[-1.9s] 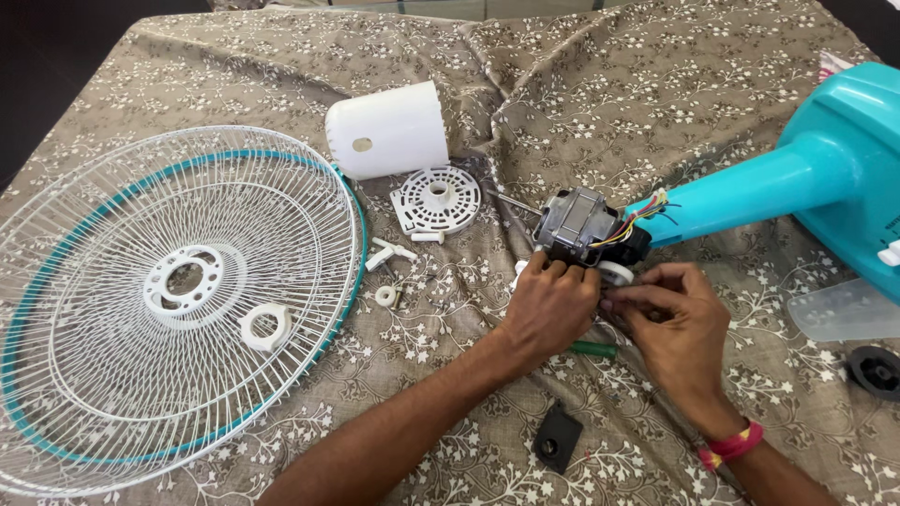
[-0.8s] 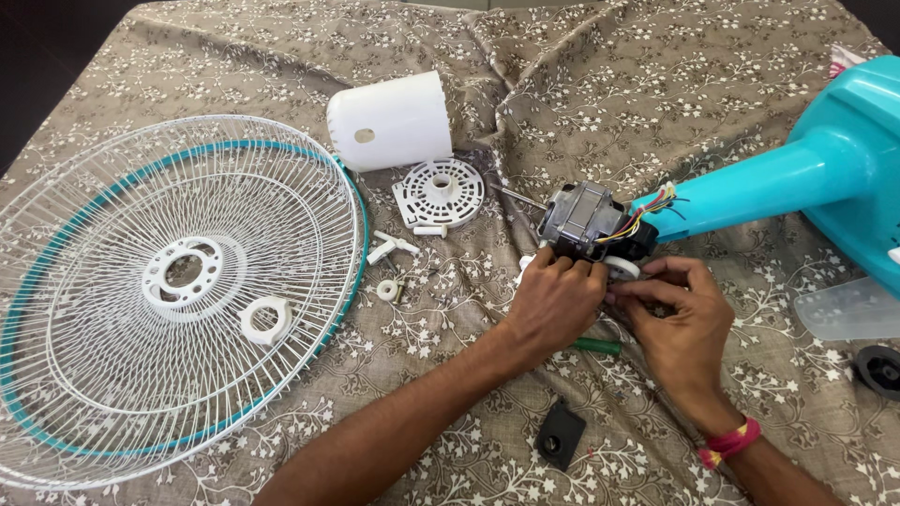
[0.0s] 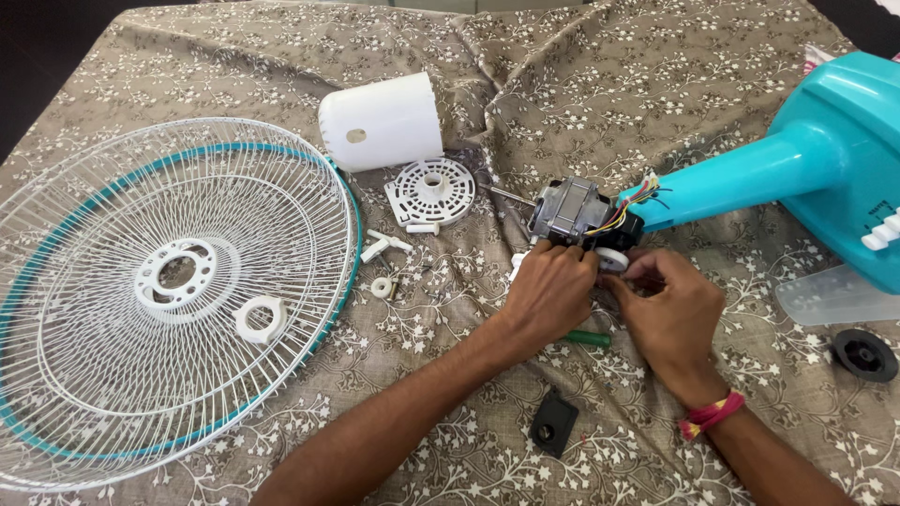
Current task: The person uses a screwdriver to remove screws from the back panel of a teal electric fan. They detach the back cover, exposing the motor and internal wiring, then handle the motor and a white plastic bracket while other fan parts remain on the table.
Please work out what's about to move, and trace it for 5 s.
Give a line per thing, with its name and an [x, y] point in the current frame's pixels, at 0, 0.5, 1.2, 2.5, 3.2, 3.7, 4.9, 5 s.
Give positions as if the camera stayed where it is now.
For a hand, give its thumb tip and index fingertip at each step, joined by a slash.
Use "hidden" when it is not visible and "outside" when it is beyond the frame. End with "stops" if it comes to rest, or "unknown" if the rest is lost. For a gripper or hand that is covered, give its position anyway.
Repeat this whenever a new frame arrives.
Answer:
green-handled screwdriver: [575, 336] [575, 336] [575, 336] [575, 336] [575, 336] [541, 330] [670, 278] [668, 278]
left hand: [573, 287]/[579, 272] [550, 239]/[543, 219] [578, 247]/[531, 225] [586, 249]/[528, 237] stops
right hand: [605, 278]/[630, 270] [606, 274]/[633, 265] [629, 252]/[637, 245] [617, 253]/[630, 256] [630, 244]/[631, 247] [566, 368]/[558, 334] [665, 282]/[670, 270] [666, 287]/[668, 276]

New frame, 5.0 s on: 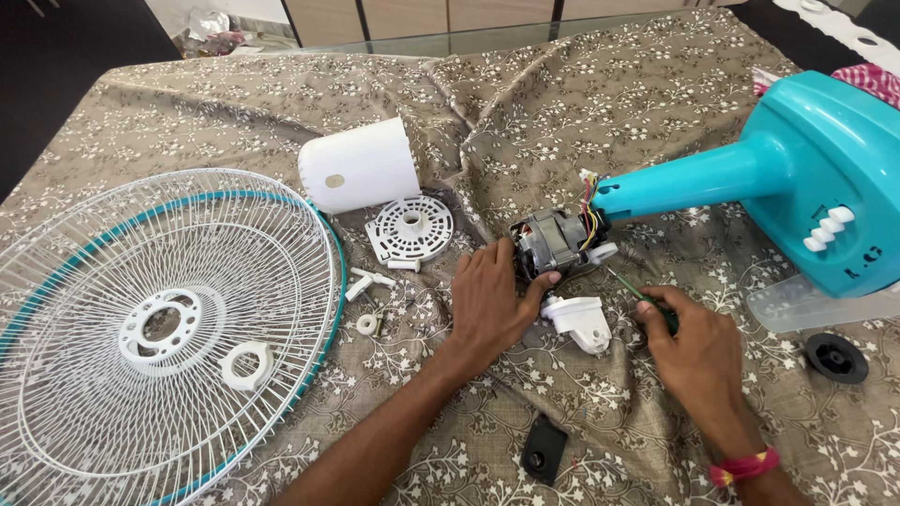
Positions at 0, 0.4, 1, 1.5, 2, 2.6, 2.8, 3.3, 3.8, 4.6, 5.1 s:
green-handled screwdriver: [645, 299] [646, 301] [637, 299] [622, 272] [619, 268] [628, 270] [628, 269] [618, 264] [621, 266] [613, 261] [611, 259]
white plastic neck bracket: [579, 320] [579, 320] [575, 316] [583, 307] [574, 303] [576, 300] [572, 296] [572, 307] stops
left hand: [559, 274]/[513, 262] [558, 275]/[511, 262] [547, 262]/[511, 274] [550, 263]/[507, 280] [539, 255]/[503, 276] [554, 262]/[502, 259] [554, 257]/[494, 221] [555, 263]/[503, 218] stops
right hand: [647, 307]/[648, 296] [643, 306]/[643, 295] [628, 306]/[643, 299] [628, 276]/[636, 290] [629, 276]/[633, 279] [624, 275]/[639, 270] [625, 276]/[633, 266] [623, 275]/[631, 265] [632, 265]/[612, 281] [620, 269]/[613, 275] [626, 268]/[612, 290]

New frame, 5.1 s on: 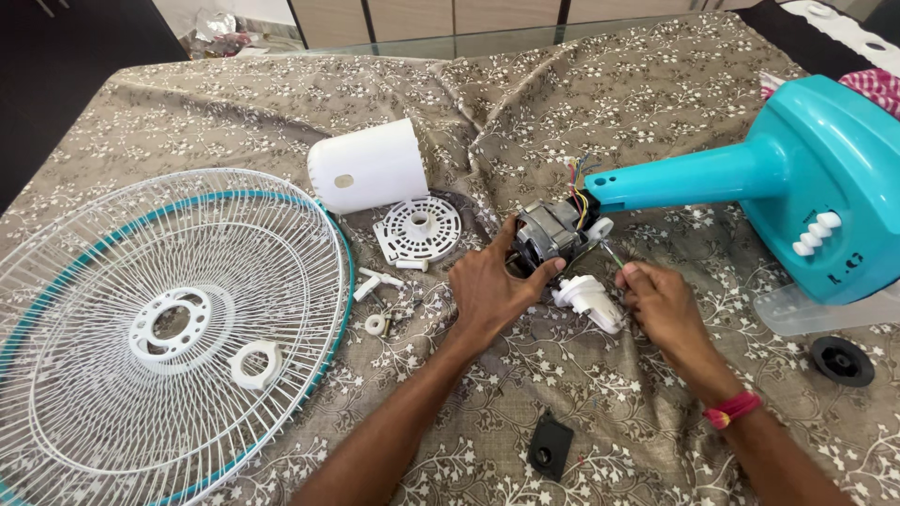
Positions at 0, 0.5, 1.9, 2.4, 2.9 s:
green-handled screwdriver: [619, 263] [623, 300] [592, 395] stops
left hand: [560, 271]/[511, 218] [564, 274]/[510, 217] [568, 291]/[526, 233] [561, 290]/[536, 220] [539, 283]/[529, 234]
right hand: [634, 272]/[620, 293] [621, 304]/[627, 298] [648, 253]/[657, 244] [713, 181]/[693, 176] [778, 185]/[736, 173]

